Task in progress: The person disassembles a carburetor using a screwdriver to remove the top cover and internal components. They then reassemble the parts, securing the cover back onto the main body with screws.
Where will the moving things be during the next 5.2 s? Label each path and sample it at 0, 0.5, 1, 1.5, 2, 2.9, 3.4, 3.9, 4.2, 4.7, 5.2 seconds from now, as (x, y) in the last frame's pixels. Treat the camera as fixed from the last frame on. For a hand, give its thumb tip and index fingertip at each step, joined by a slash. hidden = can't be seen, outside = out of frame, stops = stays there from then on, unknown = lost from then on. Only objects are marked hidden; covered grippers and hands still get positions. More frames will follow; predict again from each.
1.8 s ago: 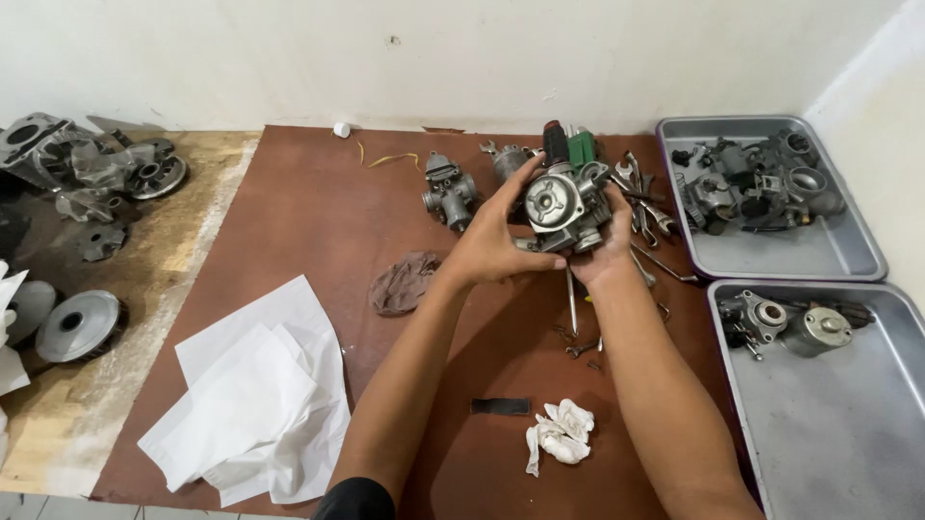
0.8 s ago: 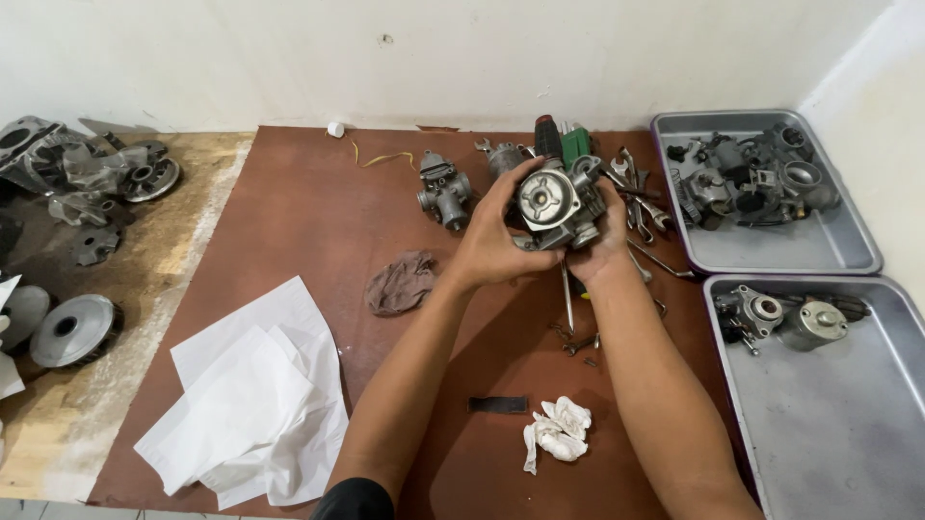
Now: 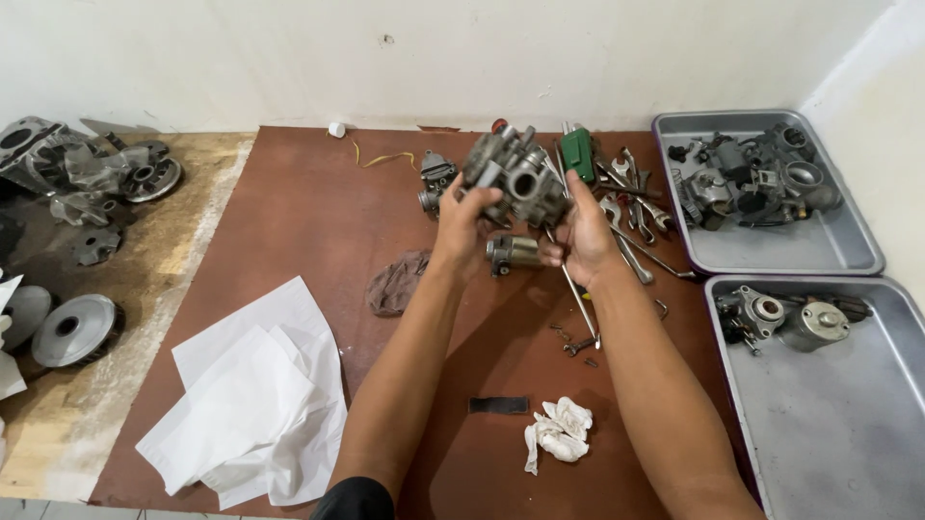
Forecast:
grey metal carburetor body: (515, 179) (455, 171) (461, 177) (461, 180) (430, 179) (429, 182) (430, 184) (429, 183) (422, 182) (393, 177) (399, 171)
grey carburetor bowl cover: hidden (483, 163) (489, 168) (488, 176) (451, 169) (450, 172) (451, 174) (452, 173) (445, 172) (417, 166) (425, 173)
large red and black screwdriver: (546, 227) (592, 161) (643, 149) (665, 164) (665, 161) (647, 171) (624, 166) (616, 172) (605, 172) (576, 170) (577, 213)
left hand: (504, 186)/(498, 170) (413, 156)/(462, 166) (422, 168)/(475, 177) (426, 170)/(474, 178) (395, 171)/(446, 168) (389, 177)/(438, 175) (390, 177)/(434, 178) (390, 172)/(430, 180) (379, 173)/(418, 183) (348, 169)/(389, 177) (364, 155)/(391, 178)
right hand: (575, 158)/(533, 203) (594, 166)/(578, 166) (663, 140)/(629, 130) (690, 145)/(659, 141) (683, 145)/(664, 137) (649, 162)/(633, 149) (604, 159)/(682, 105) (631, 153)/(699, 131) (620, 160)/(667, 133) (626, 159)/(662, 135) (631, 212)/(652, 194)

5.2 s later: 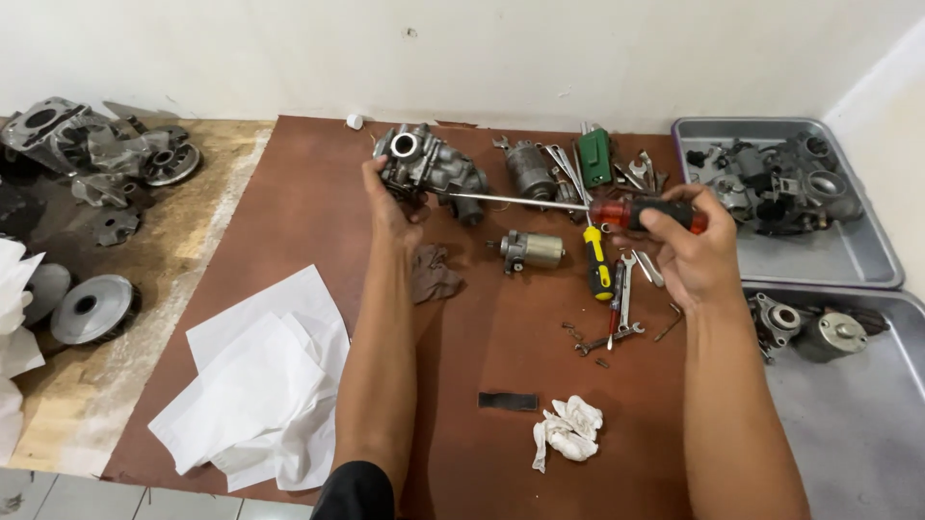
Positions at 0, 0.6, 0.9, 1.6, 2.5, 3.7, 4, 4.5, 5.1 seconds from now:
grey metal carburetor body: (413, 162) (470, 154) (492, 180) (528, 277) (503, 307) (504, 313) (518, 307) stops
grey carburetor bowl cover: (439, 165) (499, 152) (523, 173) (559, 270) hidden hidden hidden (523, 293) (520, 291)
large red and black screwdriver: (593, 211) (660, 225) (729, 165) (647, 178) (529, 270) (536, 277) (541, 274) (649, 250) (674, 228)
left hand: (378, 145)/(404, 169) (432, 130)/(463, 152) (454, 168)/(495, 173) (487, 265)/(542, 270) (463, 302)/(525, 312) (515, 322)/(477, 295) (537, 354)/(516, 263) (530, 337)/(521, 273) (529, 334)/(520, 268)
right hand: (648, 211)/(670, 194) (729, 224)/(776, 218) (815, 135)/(901, 89) (672, 91)/(751, 12) (521, 305)/(511, 233) (527, 315)/(511, 248) (527, 306)/(522, 247) (640, 199)/(659, 166) (751, 149)/(775, 102)

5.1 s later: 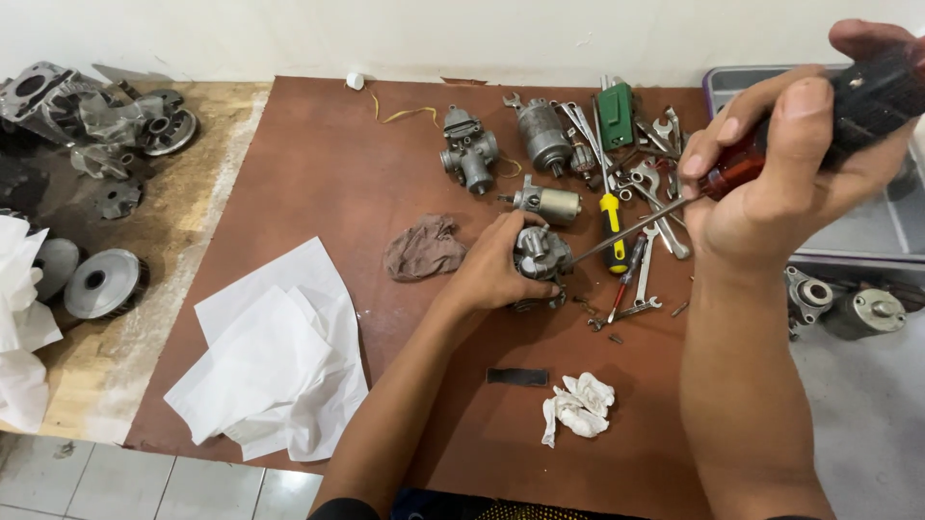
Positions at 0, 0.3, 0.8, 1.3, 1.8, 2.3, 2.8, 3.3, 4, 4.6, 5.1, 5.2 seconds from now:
large red and black screwdriver: (715, 181) (704, 168) (642, 164) (632, 156) (628, 136) (606, 109) (602, 126) (607, 120) (618, 114) (612, 114) (650, 103) (648, 100)
right hand: (816, 87)/(853, 28) (791, 76)/(815, 13) (746, 112)/(700, 37) (718, 114)/(664, 55) (730, 119)/(659, 47) (609, 134)/(620, 37) (599, 151)/(609, 143) (609, 161)/(588, 134) (608, 156)/(592, 146) (597, 159)/(583, 145) (622, 147)/(621, 137) (631, 146)/(604, 144)

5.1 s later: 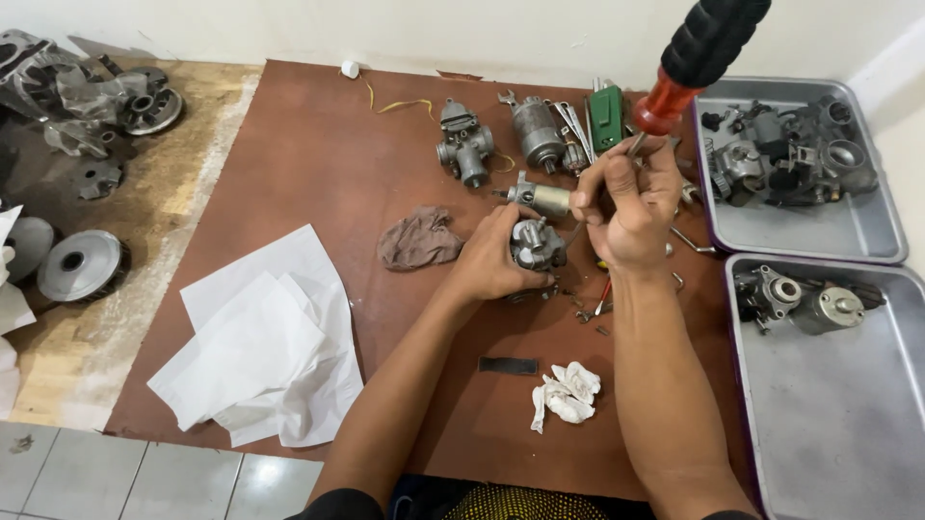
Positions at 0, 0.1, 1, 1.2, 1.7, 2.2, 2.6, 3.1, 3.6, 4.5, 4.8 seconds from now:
grey carburetor bowl cover: (536, 243) (536, 241) (536, 240) (536, 241) (538, 242) (538, 242) (539, 242) (535, 241) (536, 239) (566, 218) (613, 294)
large red and black screwdriver: (655, 116) (653, 113) (677, 107) (717, 103) (584, 203) (556, 220) (566, 226) stops
left hand: (549, 283)/(535, 219) (548, 283)/(536, 220) (550, 280)/(536, 217) (551, 282)/(537, 218) (552, 284)/(538, 217) (555, 280)/(542, 218) (555, 279)/(539, 216) (549, 279)/(538, 215) (558, 270)/(540, 215) (549, 288)/(533, 200) (547, 287)/(539, 208)
right hand: (623, 156)/(621, 147) (631, 156)/(604, 153) (657, 158)/(625, 139) (693, 151)/(659, 126) (595, 234)/(590, 220) (576, 246)/(568, 231) (580, 247)/(575, 228) (560, 258)/(563, 255) (564, 252)/(565, 250) (569, 235)/(574, 184) (612, 309)/(606, 261)

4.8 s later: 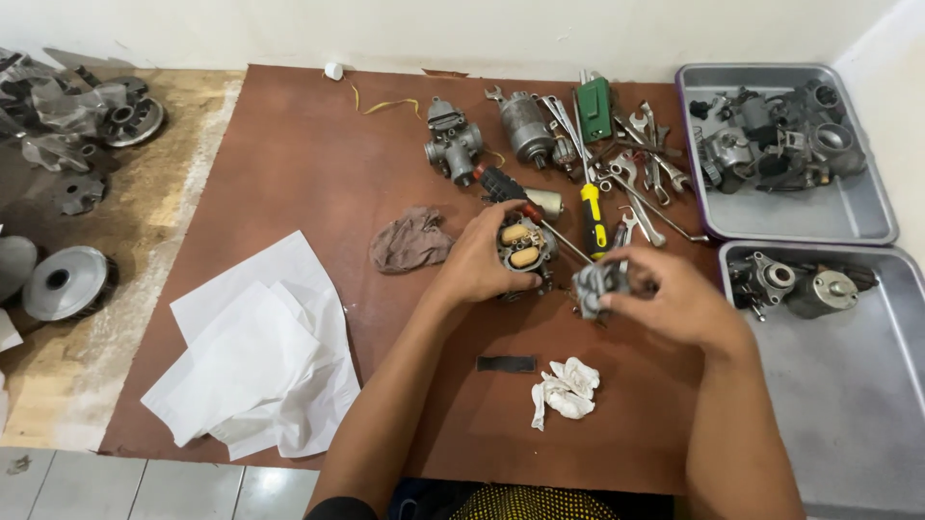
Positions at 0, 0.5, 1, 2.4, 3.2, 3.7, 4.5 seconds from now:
grey carburetor bowl cover: (601, 287) (537, 336) stops
right hand: (602, 302)/(593, 254) (545, 358)/(530, 318) (555, 258)/(555, 244) (589, 292)/(580, 275) (601, 292)/(594, 285) (666, 285)/(665, 281) (626, 322)/(620, 310)

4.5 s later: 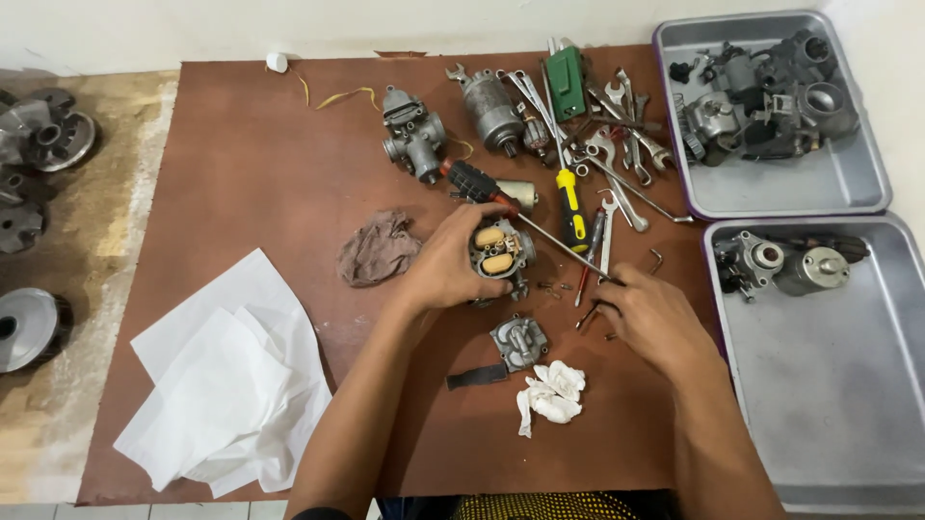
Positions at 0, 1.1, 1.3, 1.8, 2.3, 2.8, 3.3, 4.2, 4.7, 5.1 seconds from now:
small dark steel wrench: (597, 308) (540, 255) (542, 256) (542, 257) (523, 222) (540, 247) (537, 265) (535, 277) (532, 264) hidden
right hand: (607, 314)/(600, 302) (549, 248)/(552, 249) (550, 250)/(553, 251) (546, 245)/(548, 249) (527, 206)/(536, 211) (543, 247)/(539, 238) (535, 273)/(523, 250) (524, 280)/(522, 274) (531, 275)/(528, 252) (517, 244)/(551, 266)

